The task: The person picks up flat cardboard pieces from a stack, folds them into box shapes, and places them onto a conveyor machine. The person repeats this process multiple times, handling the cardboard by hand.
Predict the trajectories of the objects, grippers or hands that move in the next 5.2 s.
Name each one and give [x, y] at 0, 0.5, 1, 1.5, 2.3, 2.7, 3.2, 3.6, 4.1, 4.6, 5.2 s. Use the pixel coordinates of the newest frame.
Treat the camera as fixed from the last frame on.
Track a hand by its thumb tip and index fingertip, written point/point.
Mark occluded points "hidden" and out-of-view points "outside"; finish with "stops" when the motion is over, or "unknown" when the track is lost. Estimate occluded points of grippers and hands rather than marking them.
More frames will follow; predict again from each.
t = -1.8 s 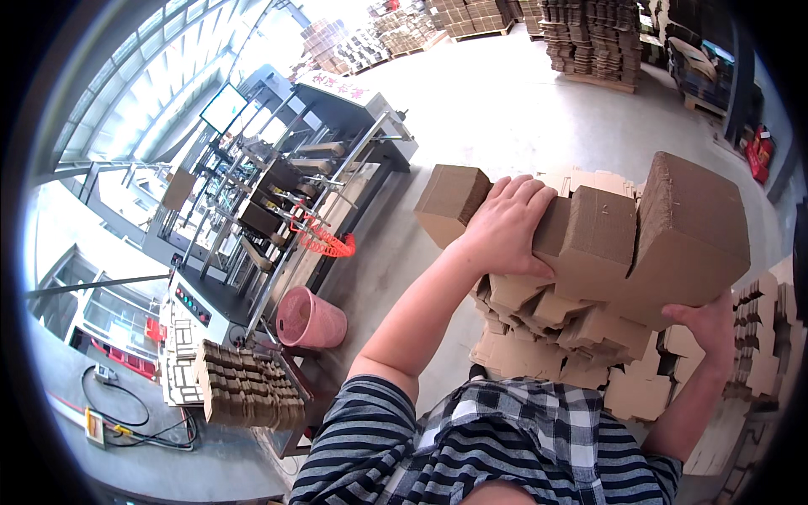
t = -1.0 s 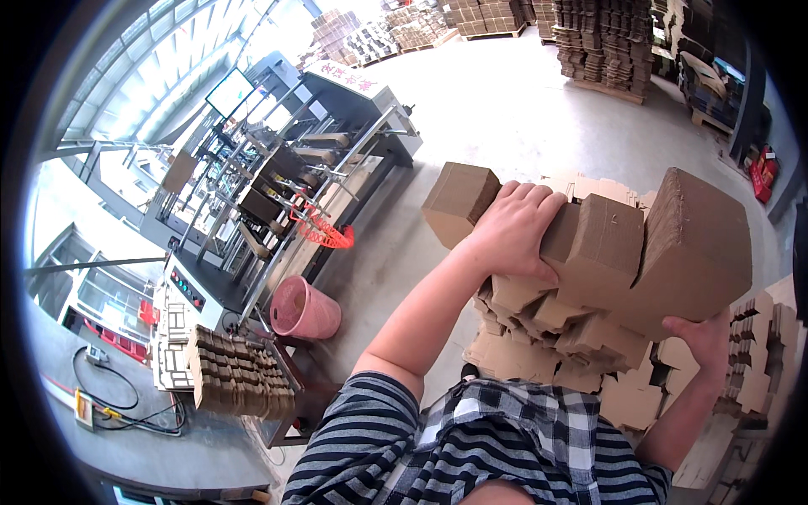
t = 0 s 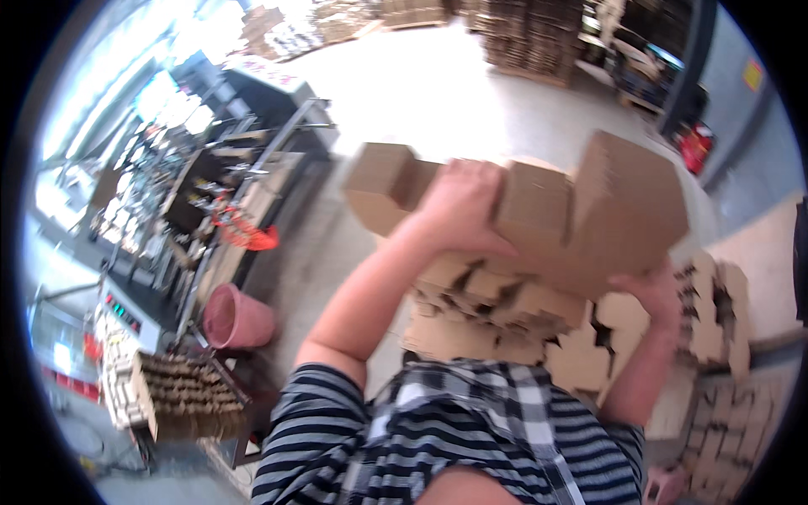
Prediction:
stack of die-cut cardboard blanks: [530, 220] [525, 217] [530, 197] [529, 223] [534, 222] [532, 226] [540, 228] [541, 226] [539, 222] stops
left hand: [509, 247]/[494, 176] [501, 245]/[500, 162] [492, 223]/[490, 131] [502, 252]/[496, 175] [513, 252]/[496, 178] [514, 253]/[496, 181] [524, 249]/[504, 184] [525, 249]/[506, 180] [521, 255]/[504, 176] stops
right hand: [612, 281]/[632, 234] [594, 285]/[616, 240] [610, 278]/[628, 237] [598, 288]/[617, 252] [634, 291]/[644, 244] [588, 174]/[576, 149] [556, 183]/[557, 186] [564, 168]/[562, 164] [581, 117]/[580, 88] [633, 166]/[624, 154] [626, 158]/[631, 156]

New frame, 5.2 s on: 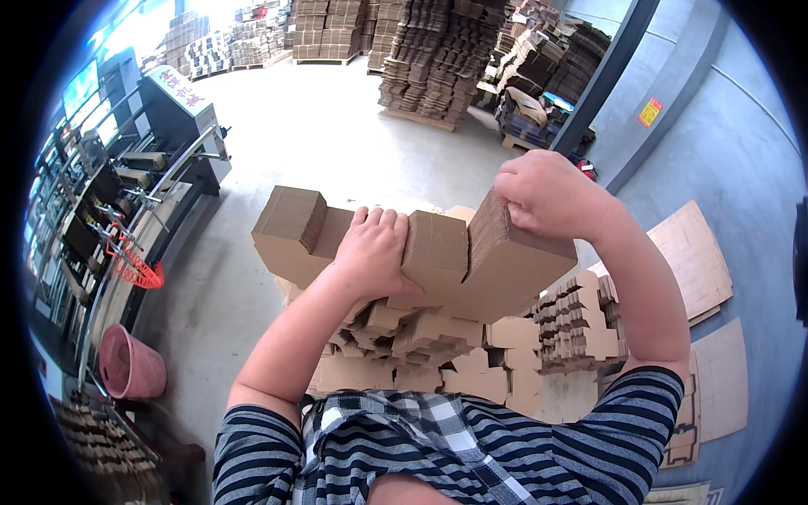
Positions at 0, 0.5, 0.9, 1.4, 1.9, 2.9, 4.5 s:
stack of die-cut cardboard blanks: [429, 259] [427, 256] [447, 255] [438, 261] [420, 254] [420, 253] [426, 257]
left hand: [413, 287]/[397, 221] [416, 284]/[398, 217] [427, 284]/[413, 219] [418, 288]/[412, 233] [406, 283]/[393, 218] [405, 286]/[393, 221] [411, 291]/[396, 212]
right hand: [516, 200]/[521, 198] [524, 177]/[512, 173] [524, 197]/[524, 192] [515, 188]/[520, 186] [569, 161]/[564, 154] [500, 188]/[506, 185] [505, 302]/[519, 267]

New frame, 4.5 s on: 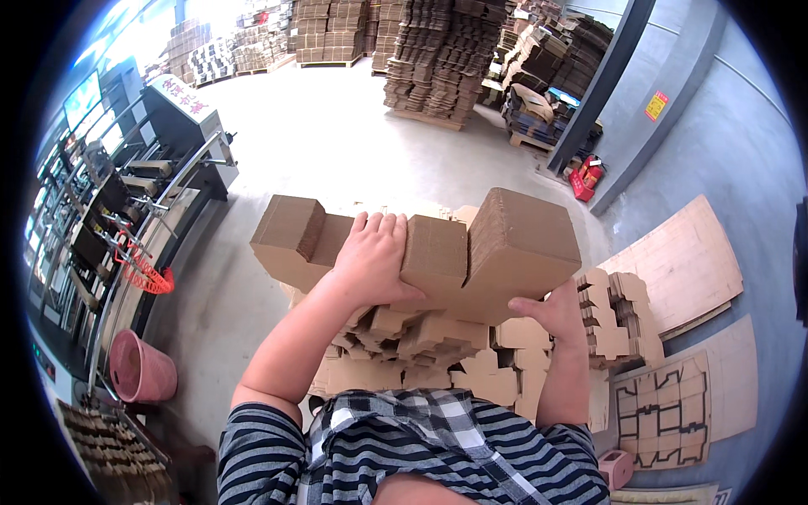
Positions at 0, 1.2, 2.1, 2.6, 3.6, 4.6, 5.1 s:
stack of die-cut cardboard blanks: [429, 260] [436, 253] [427, 263] [411, 252] [332, 127] [83, 243] [95, 232]
left hand: [415, 294]/[399, 215] [397, 283]/[395, 212] [380, 285]/[383, 217] [389, 277]/[387, 225] [446, 213]/[462, 155] [96, 369]/[60, 348] [95, 330]/[70, 313]
right hand: [510, 304]/[524, 268] [519, 286]/[530, 254] [556, 283]/[590, 230] [408, 274]/[415, 195] [416, 163]/[460, 96] [142, 206]/[147, 182] [130, 207]/[136, 200]

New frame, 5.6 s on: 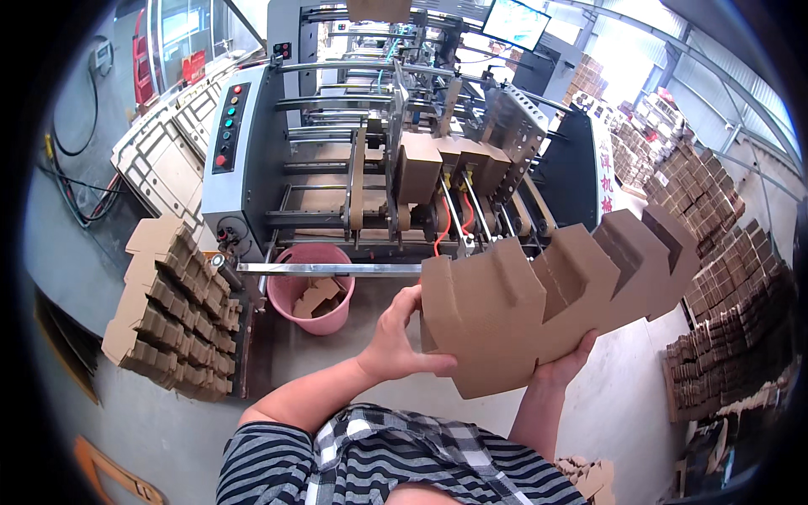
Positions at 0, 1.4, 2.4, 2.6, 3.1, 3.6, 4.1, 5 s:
stack of die-cut cardboard blanks: [555, 303] [472, 99] [465, 107] [464, 107] [458, 130] [451, 145] [442, 153] [446, 152]
left hand: [452, 363]/[439, 290] [334, 198]/[329, 196] [346, 231]/[342, 221] [348, 233]/[346, 225] [350, 241]/[345, 228] [348, 246]/[344, 233] [347, 247]/[344, 235] [350, 247]/[349, 240]
right hand: [597, 333]/[582, 307] [497, 89]/[499, 94] [486, 92]/[490, 98] [487, 91]/[489, 98] [473, 114]/[476, 122] [465, 133]/[467, 142] [456, 140]/[454, 150] [464, 135]/[467, 146]

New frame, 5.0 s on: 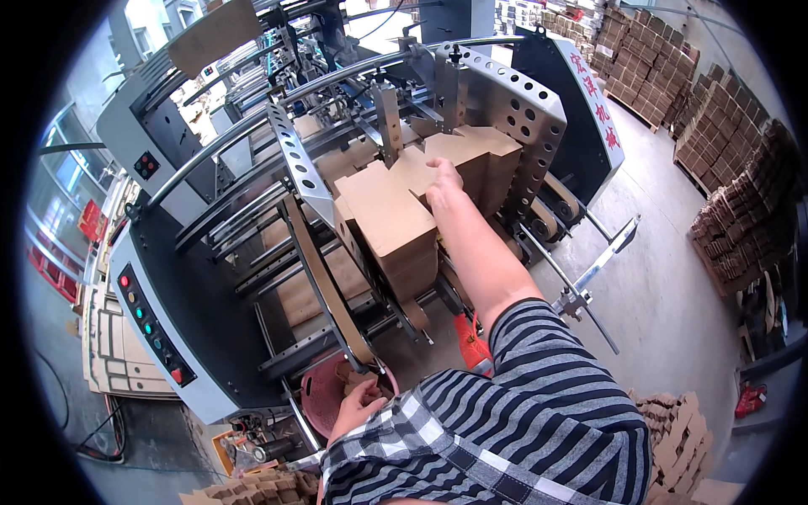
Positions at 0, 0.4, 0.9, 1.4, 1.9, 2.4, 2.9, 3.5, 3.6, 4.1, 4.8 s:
right hand: [429, 160]/[437, 168] [424, 168]/[431, 176] [422, 171]/[430, 180] [433, 150]/[444, 159] [491, 151]/[500, 164] [494, 139]/[500, 160] [494, 139]/[497, 161] [467, 174]/[468, 180] [466, 179]/[469, 180] [465, 185]/[464, 182] [440, 280]/[434, 271]

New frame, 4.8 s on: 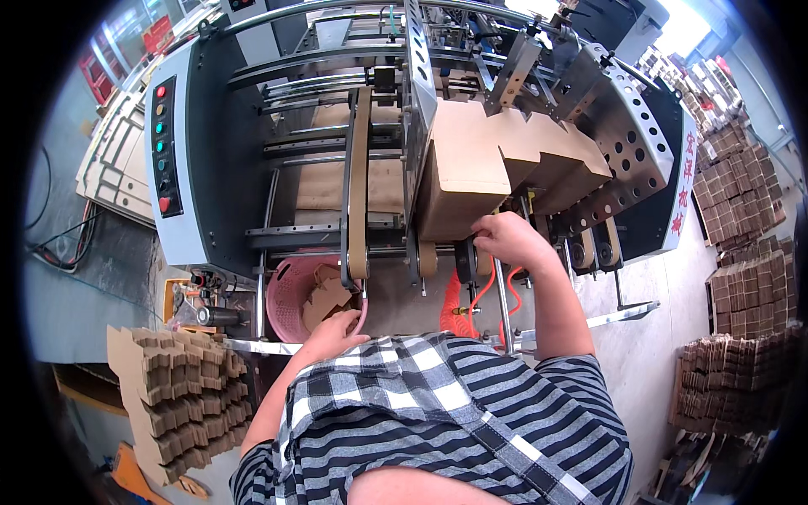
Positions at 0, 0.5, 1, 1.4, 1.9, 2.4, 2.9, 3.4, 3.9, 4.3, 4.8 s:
left hand: [366, 339]/[358, 314] [365, 358]/[358, 332] [343, 383]/[338, 361] [317, 408]/[321, 385] [348, 433]/[358, 412] outside/[423, 496] outside outside outside outside outside
right hand: [480, 243]/[478, 231] [500, 210]/[512, 209] [505, 187]/[506, 190] [345, 317]/[346, 312] [427, 457]/[429, 453] outside outside outside outside outside outside

